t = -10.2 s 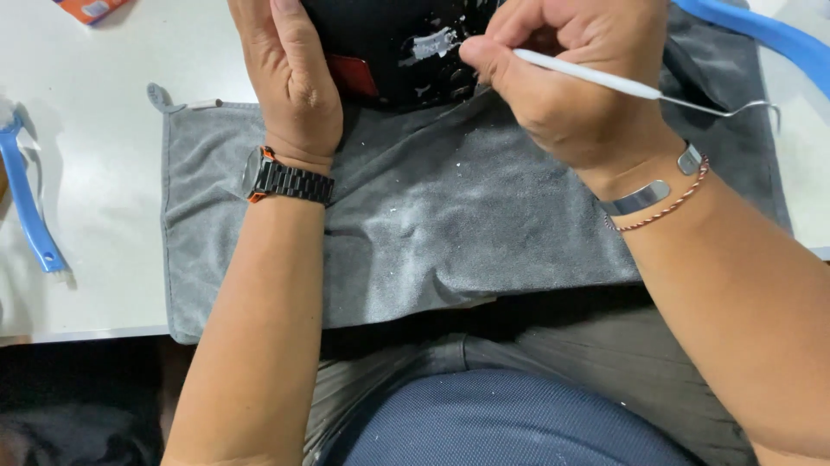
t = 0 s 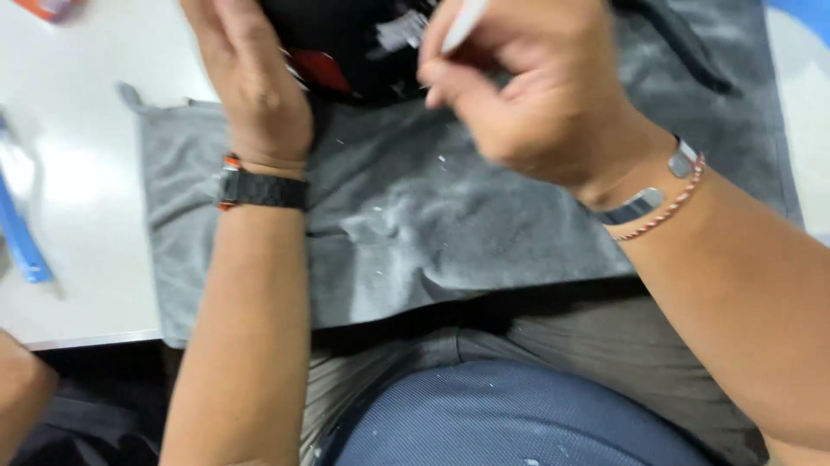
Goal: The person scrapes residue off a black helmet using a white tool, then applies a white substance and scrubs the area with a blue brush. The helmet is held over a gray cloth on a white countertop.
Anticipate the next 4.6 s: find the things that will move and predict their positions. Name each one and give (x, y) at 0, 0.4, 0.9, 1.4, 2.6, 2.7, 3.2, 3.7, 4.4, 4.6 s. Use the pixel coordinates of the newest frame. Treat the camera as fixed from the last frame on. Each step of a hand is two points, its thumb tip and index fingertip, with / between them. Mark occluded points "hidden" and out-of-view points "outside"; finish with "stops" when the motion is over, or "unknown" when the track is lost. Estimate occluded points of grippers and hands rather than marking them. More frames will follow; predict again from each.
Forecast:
white-handled metal scraping pick: (464, 22) (581, 29) (585, 16) (553, 56) (548, 78) (552, 79) (547, 84) (540, 80) (560, 56) (558, 65)
right hand: (428, 54)/(435, 84) (433, 11)/(468, 20) (442, 17)/(488, 21) (423, 23)/(458, 42) (429, 20)/(453, 57) (433, 17)/(457, 54) (426, 25)/(449, 62) (415, 24)/(444, 66) (432, 5)/(456, 43) (429, 14)/(455, 46)

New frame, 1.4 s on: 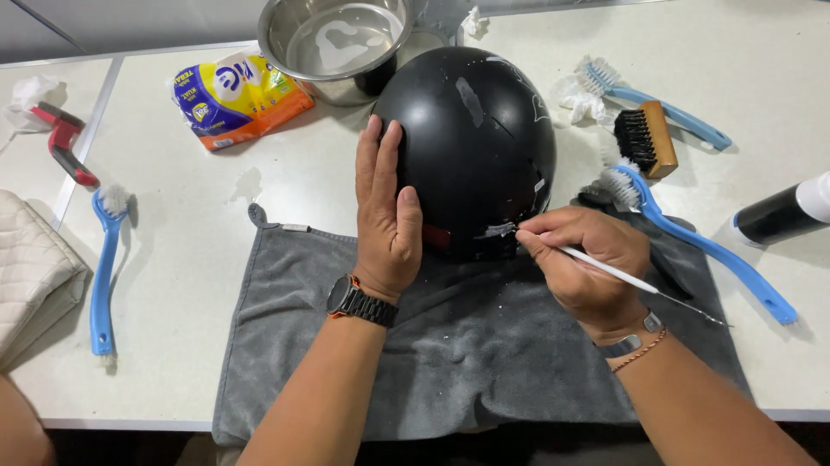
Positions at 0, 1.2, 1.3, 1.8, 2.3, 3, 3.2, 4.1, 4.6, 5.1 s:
white-handled metal scraping pick: (603, 267) (600, 278) (602, 279) (598, 280) (595, 278) (607, 267) (605, 271) (602, 271) (591, 281) (611, 260)
right hand: (520, 229)/(544, 245) (524, 228)/(540, 252) (526, 226)/(542, 251) (519, 228)/(535, 254) (515, 228)/(533, 256) (525, 220)/(540, 244) (521, 222)/(539, 245) (516, 230)/(536, 251) (511, 232)/(529, 256) (520, 220)/(548, 239)

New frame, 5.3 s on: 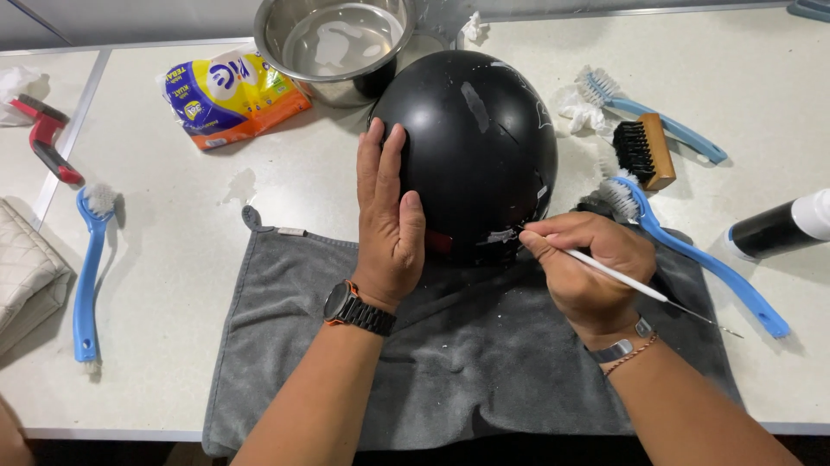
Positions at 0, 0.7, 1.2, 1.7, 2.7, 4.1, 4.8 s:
white-handled metal scraping pick: (611, 272) (604, 279) (602, 281) (579, 300) (603, 270) (617, 272) (612, 255)
right hand: (521, 229)/(550, 247) (516, 231)/(541, 253) (516, 231)/(539, 251) (488, 267)/(516, 289) (516, 285)/(549, 281) (544, 241)/(567, 254) (540, 240)/(553, 254)

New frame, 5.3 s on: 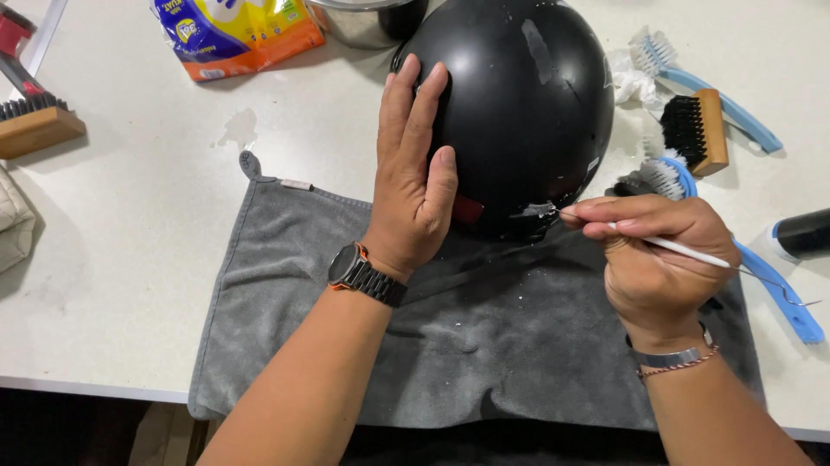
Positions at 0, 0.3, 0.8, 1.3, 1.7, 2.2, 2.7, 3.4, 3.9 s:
white-handled metal scraping pick: (669, 245) (670, 245) (656, 246) (639, 253) (656, 247) (671, 244) (678, 240) (623, 255) (660, 260)
left hand: (447, 150)/(438, 79) (450, 149)/(440, 77) (451, 146)/(447, 95) unknown
right hand: (585, 223)/(608, 236) (593, 212)/(611, 232) (562, 214)/(595, 251) (555, 226)/(592, 248) (569, 227)/(595, 239) (581, 216)/(610, 237) (583, 213)/(617, 236) (542, 234)/(577, 251) (564, 221)/(596, 253)

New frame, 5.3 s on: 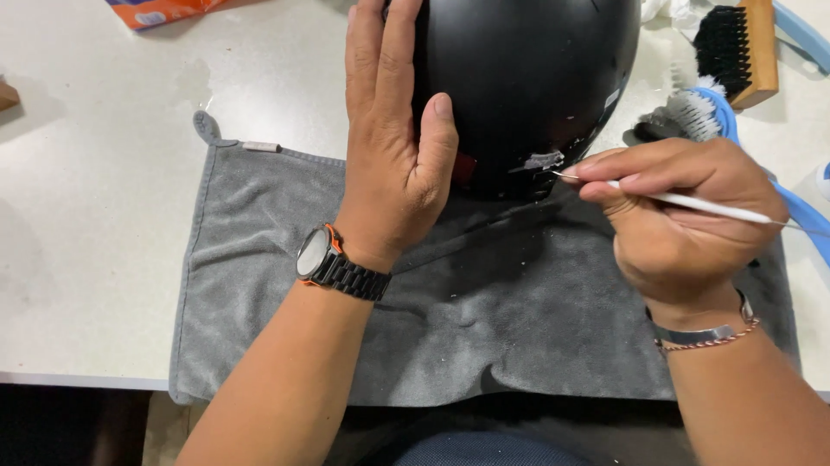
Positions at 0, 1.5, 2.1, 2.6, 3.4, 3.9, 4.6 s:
white-handled metal scraping pick: (689, 202) (693, 203) (684, 197) (592, 248) (613, 230) (619, 229) (665, 229)
left hand: (440, 95)/(410, 1) (442, 95)/(410, 2) (444, 95)/(410, 9) (447, 96)/(415, 11) (451, 98)/(426, 17) (450, 101)/(431, 30) (462, 110)/(430, 32)
right hand: (569, 182)/(607, 202) (578, 169)/(613, 202) (562, 173)/(607, 199) (512, 222)/(538, 241) (525, 206)/(559, 223) (529, 206)/(561, 224) (567, 195)/(604, 212)

